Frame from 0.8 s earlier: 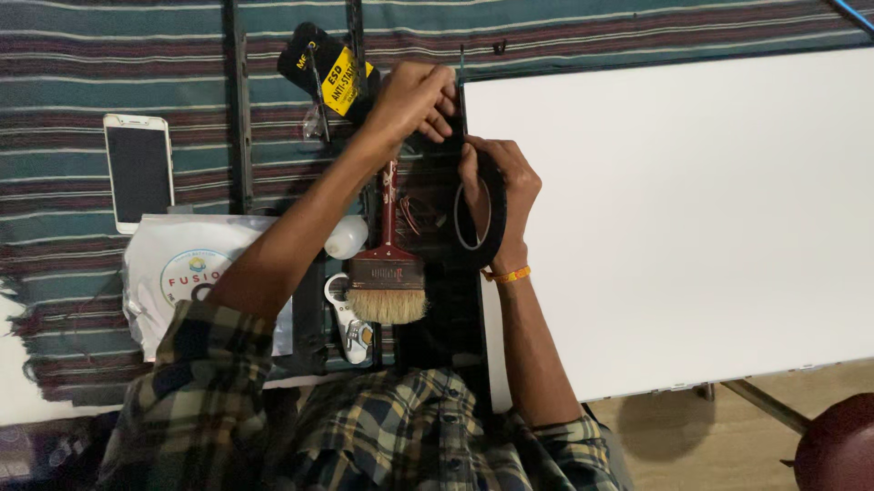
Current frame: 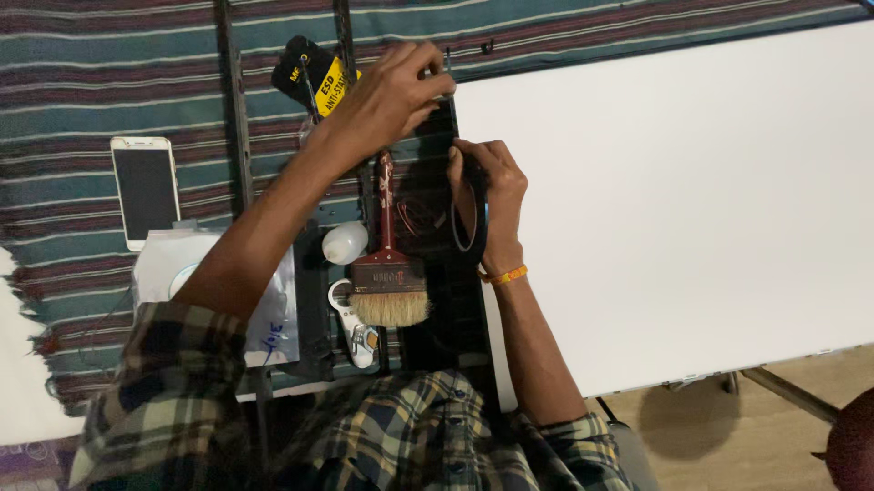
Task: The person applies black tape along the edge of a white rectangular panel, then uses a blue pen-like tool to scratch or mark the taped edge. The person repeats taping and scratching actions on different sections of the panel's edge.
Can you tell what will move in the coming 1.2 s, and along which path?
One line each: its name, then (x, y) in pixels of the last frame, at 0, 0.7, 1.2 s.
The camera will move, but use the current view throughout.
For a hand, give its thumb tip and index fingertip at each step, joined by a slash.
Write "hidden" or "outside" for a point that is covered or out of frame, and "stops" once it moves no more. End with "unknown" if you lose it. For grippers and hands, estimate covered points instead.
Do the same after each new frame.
left hand: (433, 110)/(447, 88) (444, 83)/(444, 94) (451, 124)/(451, 131)

